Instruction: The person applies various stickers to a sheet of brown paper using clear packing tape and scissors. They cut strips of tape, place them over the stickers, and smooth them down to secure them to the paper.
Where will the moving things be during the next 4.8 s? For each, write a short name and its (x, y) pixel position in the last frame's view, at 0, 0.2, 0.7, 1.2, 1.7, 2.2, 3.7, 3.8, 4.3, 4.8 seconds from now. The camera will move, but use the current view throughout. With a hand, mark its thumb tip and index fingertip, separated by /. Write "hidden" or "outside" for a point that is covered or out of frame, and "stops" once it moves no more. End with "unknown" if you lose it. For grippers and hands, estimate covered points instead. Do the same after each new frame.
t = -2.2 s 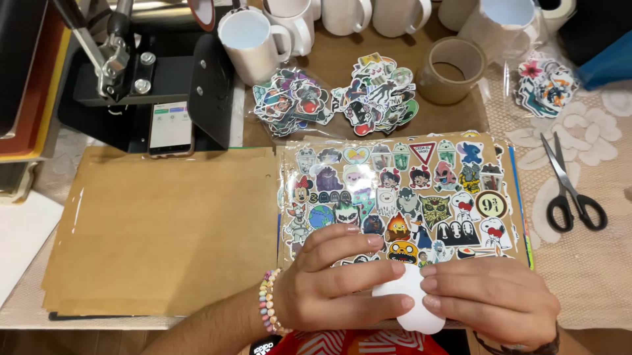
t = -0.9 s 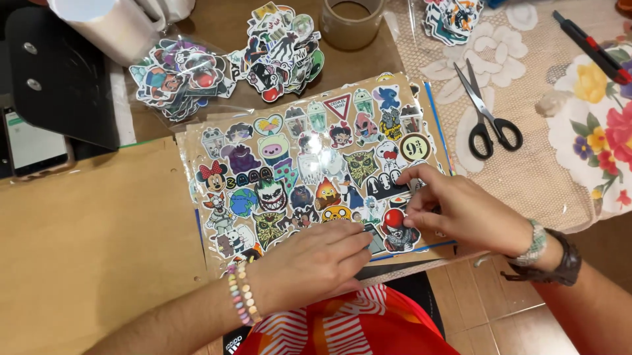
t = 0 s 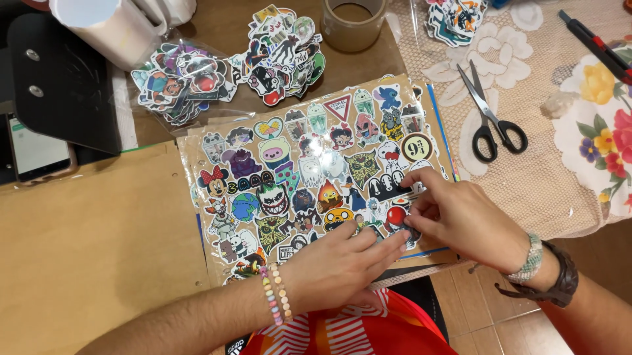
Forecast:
roll of clear packing tape: (353, 22) (353, 22) (353, 22) (353, 22) (353, 22) outside (366, 160) (367, 160) (355, 160) (349, 159)
left hand: (380, 311)/(399, 249) (387, 313)/(400, 243) (395, 302)/(394, 251) (411, 252)/(414, 242) (236, 261)/(241, 237) (213, 267)/(223, 248) (297, 192)/(296, 189) (293, 188)/(296, 186) (290, 195)/(294, 147) (282, 180)/(286, 175)
right hand: (410, 219)/(405, 187) (415, 214)/(413, 185) (441, 190)/(445, 166) (433, 151)/(440, 139) (432, 109)/(434, 90) (358, 37)/(369, 36) (387, 221)/(371, 190) (387, 216)/(368, 191) (374, 215)/(361, 196) (368, 213)/(355, 194)

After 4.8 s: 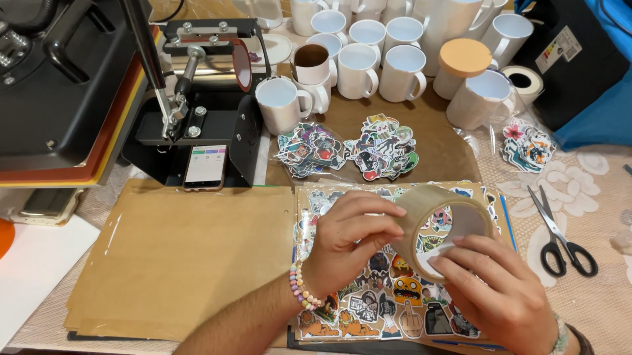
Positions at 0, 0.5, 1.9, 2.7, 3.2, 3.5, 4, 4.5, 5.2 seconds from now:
roll of clear packing tape: (443, 232) (429, 233) (389, 237) (396, 235) stops
black-handled scissors: (556, 234) (556, 234) (562, 238) (503, 213) (500, 210) (492, 205) (499, 191) (498, 194) (486, 205)
strip of clear tape: hidden hidden hidden hidden hidden (424, 180) hidden hidden (222, 134)
left hand: (398, 232)/(401, 230) (371, 256)/(389, 250) (410, 176)/(423, 185) (421, 168)/(432, 177) (425, 166)/(436, 171) (423, 169)/(417, 171) (240, 143)/(246, 114) (242, 138)/(250, 94) (416, 214)/(410, 189)
right hand: (446, 279)/(438, 261) (424, 263)/(445, 261) (568, 260)/(580, 231) (493, 253)/(482, 213) (486, 248)/(477, 211) (486, 237)/(480, 201) (511, 233)/(493, 195) (508, 235)/(489, 195) (484, 233)/(486, 200)

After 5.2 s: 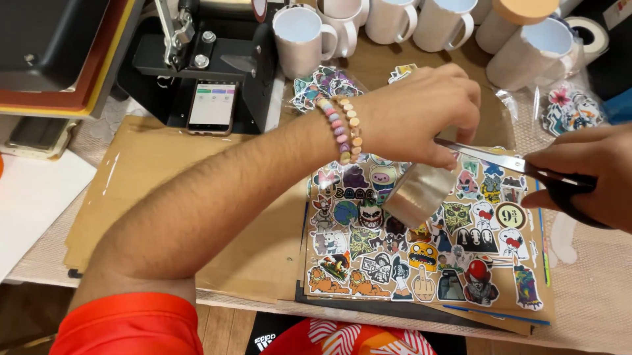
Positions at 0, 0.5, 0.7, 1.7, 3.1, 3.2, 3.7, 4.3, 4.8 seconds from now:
black-handled scissors: (533, 171) (556, 198) (566, 210) (533, 188) (521, 185) (522, 184) (526, 164) (535, 191) (520, 178)
strip of clear tape: hidden hidden hidden (457, 142) (259, 108) (248, 106) stops
left hand: (455, 174)/(453, 145) (445, 155)/(437, 151) (449, 151)/(438, 144) (449, 138)/(441, 139) (327, 140)/(304, 108) (394, 174)/(379, 126) (449, 161)/(450, 154) (462, 156)/(453, 153) (461, 156)/(453, 152)

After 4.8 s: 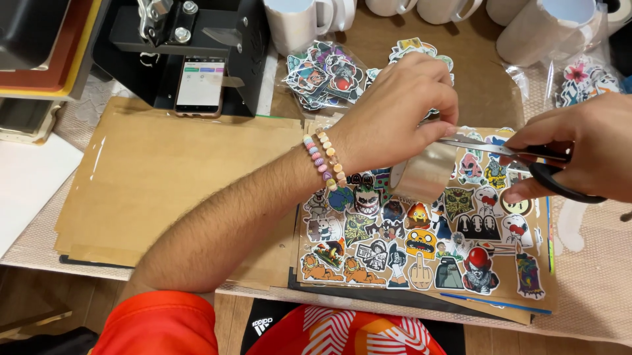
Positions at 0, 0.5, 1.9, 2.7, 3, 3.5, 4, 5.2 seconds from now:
roll of clear packing tape: (423, 171) (424, 172) (429, 173) (428, 175) (428, 173) (503, 90) (521, 79) (521, 79)
black-handled scissors: (521, 157) (518, 154) (578, 175) stops
strip of clear tape: (452, 126) (509, 45) (460, 54) (469, 62) (461, 71) (387, 96) (417, 132) (450, 176)
left hand: (457, 132)/(448, 129) (455, 148)/(488, 54) (441, 151)/(455, 62) (439, 157)/(461, 72) (433, 165)/(453, 77) (380, 120)/(382, 96) (413, 144)/(410, 140) (403, 185)/(414, 179)
right hand: (507, 198)/(508, 156) (509, 186)/(510, 146) (455, 155)/(469, 148) (458, 149)/(461, 150) (424, 194)/(428, 178) (497, 116)/(498, 118) (424, 161)/(428, 120) (482, 179)/(481, 168)

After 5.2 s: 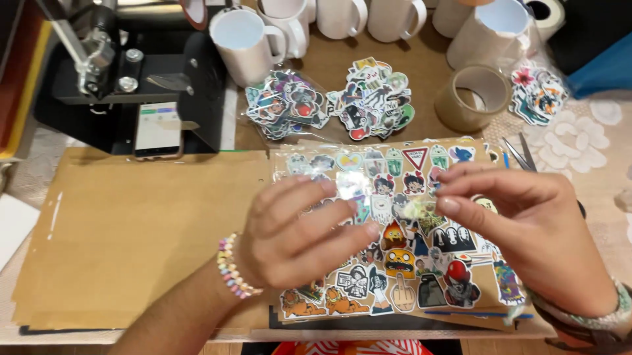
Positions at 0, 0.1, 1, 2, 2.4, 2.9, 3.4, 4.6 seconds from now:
black-handled scissors: (530, 170) (530, 170) (530, 170) (530, 170) (530, 170) (530, 170) (530, 170) (536, 182)
strip of clear tape: (413, 207) (412, 210) (409, 244) (404, 238) (404, 239) (404, 235) (417, 239) (370, 209)
left hand: (362, 231)/(371, 225) (380, 241)/(378, 239) (377, 273)/(388, 265) (386, 236)/(380, 204) (385, 239)/(390, 229) (368, 224)/(373, 213) (410, 251)/(412, 237) (361, 210)/(365, 208)
right hand: (444, 208)/(441, 196) (439, 218)/(435, 205) (430, 242)/(422, 237) (424, 245)/(428, 239) (434, 246)/(430, 249) (428, 242)/(451, 251) (427, 241)/(432, 233) (537, 195)/(539, 177)

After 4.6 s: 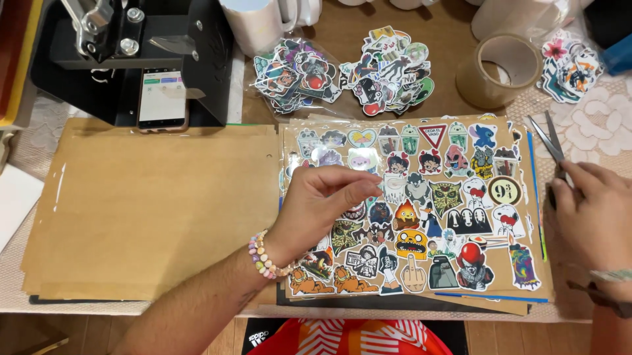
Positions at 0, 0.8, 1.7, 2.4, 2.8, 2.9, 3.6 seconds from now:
black-handled scissors: (561, 163) (464, 289) (441, 239) (433, 230) (565, 191) (570, 189) (589, 190)
strip of clear tape: (384, 186) (410, 204) (399, 187) (402, 190) hidden hidden hidden
left hand: (375, 187)/(379, 185) (393, 205)/(400, 200) (394, 220)/(381, 176) (381, 205)/(392, 186) (350, 182)/(340, 142) (349, 181)/(340, 141) (340, 162)/(328, 130)
right hand: (559, 177)/(563, 159) (428, 312)/(443, 269) (421, 252)/(439, 232) (436, 235)/(439, 218) (571, 223)/(575, 184) (573, 225)/(577, 185) (391, 68)/(404, 65)

